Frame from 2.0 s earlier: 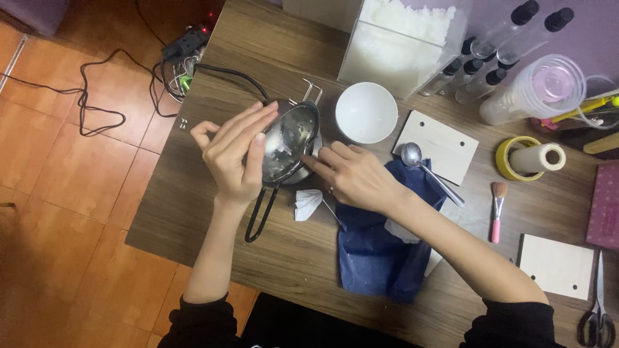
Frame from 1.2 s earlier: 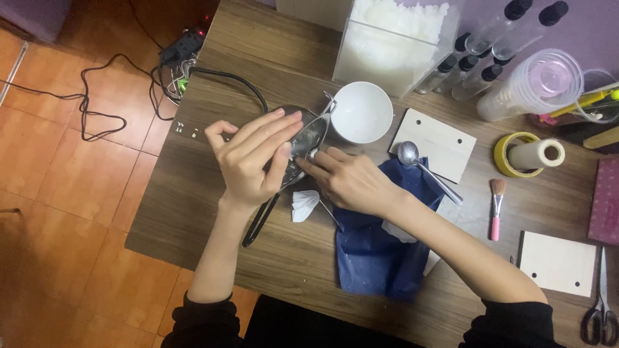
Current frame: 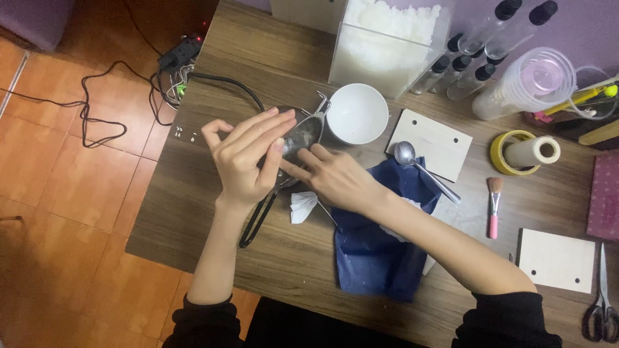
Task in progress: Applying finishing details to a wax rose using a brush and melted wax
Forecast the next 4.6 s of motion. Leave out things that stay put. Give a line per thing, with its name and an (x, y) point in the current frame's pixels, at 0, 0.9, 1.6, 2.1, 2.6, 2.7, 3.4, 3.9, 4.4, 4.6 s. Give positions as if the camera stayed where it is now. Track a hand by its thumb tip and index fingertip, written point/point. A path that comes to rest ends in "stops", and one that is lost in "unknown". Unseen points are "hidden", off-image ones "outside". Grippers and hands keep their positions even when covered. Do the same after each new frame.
steel melting pot with black handle: (296, 147) (290, 150) (292, 152) (296, 151) (298, 152) (297, 154) (285, 149) (272, 149) (276, 148) (280, 148)
left hand: (281, 134)/(298, 121) (276, 130)/(294, 117) (293, 115)/(305, 116) (303, 111)/(312, 118) (301, 114)/(311, 115) (302, 115)/(312, 117) (283, 105)/(295, 110) (263, 117)/(274, 105) (266, 114)/(276, 101) (272, 111)/(280, 99)
right hand: (316, 176)/(286, 163) (333, 160)/(295, 139) (330, 177)/(298, 160) (328, 179)/(294, 157) (325, 176)/(288, 156) (331, 171)/(295, 152) (297, 140)/(296, 146) (300, 138)/(297, 147) (294, 137)/(305, 146) (297, 131)/(303, 140)

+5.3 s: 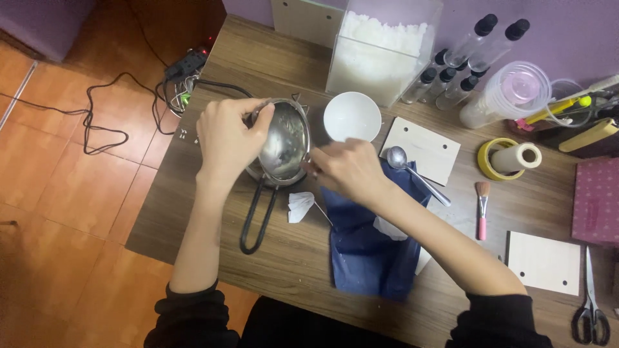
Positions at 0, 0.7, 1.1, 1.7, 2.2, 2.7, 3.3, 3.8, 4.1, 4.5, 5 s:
steel melting pot with black handle: (280, 142) (297, 146) (299, 148) (301, 144) (299, 144) (288, 138) (287, 149) (287, 149) (284, 149) (277, 135) (272, 127)
left hand: (267, 110)/(272, 103) (298, 116)/(298, 114) (312, 116)/(303, 116) (311, 124)/(308, 110) (304, 120)/(297, 113) (244, 159)/(253, 158) (255, 176)/(253, 179) (254, 175)/(254, 181) (252, 175)/(253, 182) (245, 163)/(246, 171) (228, 135)/(228, 141)
right hand: (311, 166)/(321, 164) (268, 233)/(259, 217) (265, 231)/(257, 222) (264, 226)/(262, 224) (277, 232)/(271, 227) (353, 195)/(335, 177) (349, 162)/(336, 148) (349, 161)/(333, 139) (347, 165)/(334, 145) (329, 173)/(331, 157) (323, 160)/(319, 136)

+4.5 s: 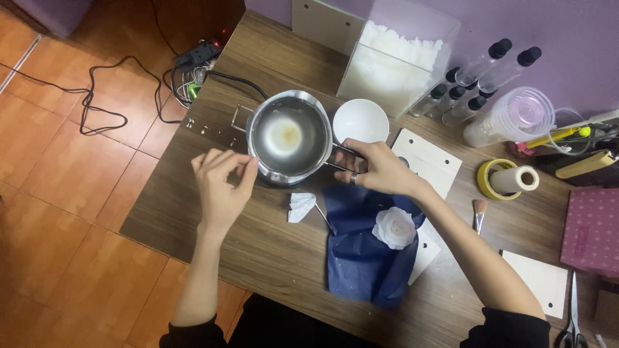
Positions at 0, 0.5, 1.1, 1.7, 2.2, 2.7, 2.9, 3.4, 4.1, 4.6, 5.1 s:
steel melting pot with black handle: (288, 135) (284, 127) (287, 132) (286, 132) (287, 137) (289, 140) (295, 140) (335, 152) (375, 185) stops
left hand: (254, 160)/(254, 168) (242, 131)/(241, 137) (268, 126)/(290, 109) (263, 124)/(273, 113) (260, 116)/(253, 108) (284, 99)/(272, 99) (279, 132)/(284, 130) (340, 131)/(320, 110) (367, 160)/(356, 142) (359, 150)/(359, 141) (358, 148)/(358, 137)
right hand: (336, 178)/(339, 162) (332, 165)/(329, 141) (336, 170)/(334, 151) (340, 170)/(332, 144) (336, 174)/(336, 144) (339, 179)/(337, 151) (343, 182)/(340, 150) (386, 207)/(389, 170) (426, 236)/(431, 189) (422, 233)/(430, 187) (421, 232)/(430, 186)

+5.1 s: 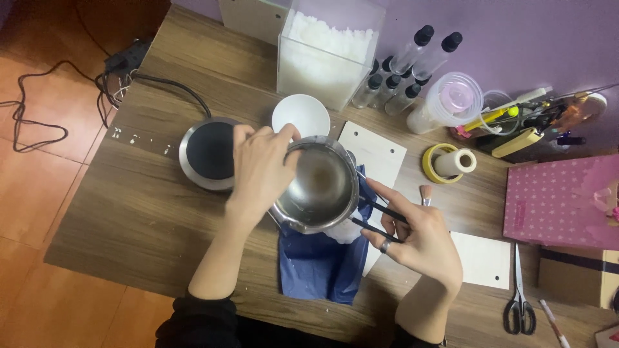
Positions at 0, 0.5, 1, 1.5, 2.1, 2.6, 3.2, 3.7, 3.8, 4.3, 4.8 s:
steel melting pot with black handle: (314, 185) (252, 146) (232, 141) (228, 156) (236, 147) (246, 145) (227, 145) (220, 145) stops
left hand: (298, 151)/(296, 140) (230, 138)/(248, 133) (192, 127)/(205, 122) (204, 144)/(211, 156) (209, 137)/(215, 140) (217, 120)/(199, 98) (192, 123)/(177, 105) (191, 123)/(176, 105) (191, 122)/(177, 105) (185, 123)/(170, 105) (185, 125)/(167, 107)
right hand: (364, 232)/(368, 185) (297, 203)/(301, 164) (275, 198)/(279, 163) (269, 204)/(261, 176) (282, 208)/(287, 188) (303, 198)/(306, 179) (238, 146)/(253, 142) (220, 139)/(228, 136) (217, 139)/(225, 136) (230, 131)/(226, 129) (271, 137)/(286, 130)

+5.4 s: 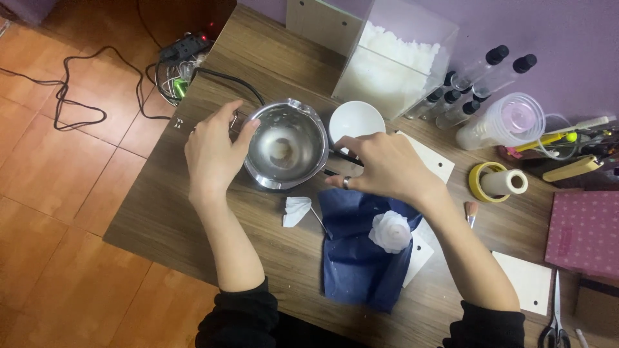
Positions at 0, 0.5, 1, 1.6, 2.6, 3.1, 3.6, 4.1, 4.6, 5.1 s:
steel melting pot with black handle: (284, 144) (284, 143) (284, 143) (283, 142) (282, 144) (284, 145) (300, 140) (419, 182) (447, 205) (400, 187)
left hand: (254, 120)/(240, 104) (255, 118)/(238, 101) (255, 117)/(237, 99) (254, 120)/(238, 101) (252, 121)/(236, 102) (254, 121)/(238, 101) (272, 113)/(254, 81) (396, 157)/(388, 102) (421, 220)/(422, 134) (363, 129)/(374, 122)
right hand: (332, 183)/(340, 151) (326, 181)/(338, 154) (324, 181)/(334, 152) (323, 180)/(334, 151) (321, 183)/(334, 150) (323, 184)/(335, 152) (339, 188)/(352, 159) (437, 226)/(451, 202) (461, 253)/(480, 229) (425, 232)/(446, 207)

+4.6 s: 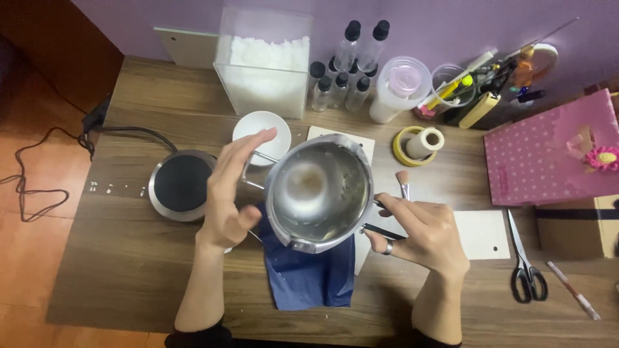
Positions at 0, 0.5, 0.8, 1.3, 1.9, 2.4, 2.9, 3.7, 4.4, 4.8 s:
steel melting pot with black handle: (319, 192) (288, 187) (298, 195) (322, 186) (327, 188) (335, 177) (320, 180) (315, 189) stops
left hand: (256, 222)/(265, 134) (232, 144)/(247, 133) (253, 155)/(261, 143) (247, 150)/(290, 133) (269, 152)/(305, 147) (246, 160)/(268, 146) (338, 224)/(305, 158) (334, 211)/(295, 176) (330, 208)/(300, 172) (322, 206)/(300, 180)
right hand: (365, 231)/(376, 202) (326, 222)/(338, 192) (339, 229)/(351, 198) (363, 220)/(375, 192) (368, 224)/(381, 193) (374, 213)/(389, 187) (360, 215)/(378, 190) (358, 220)/(375, 198) stops

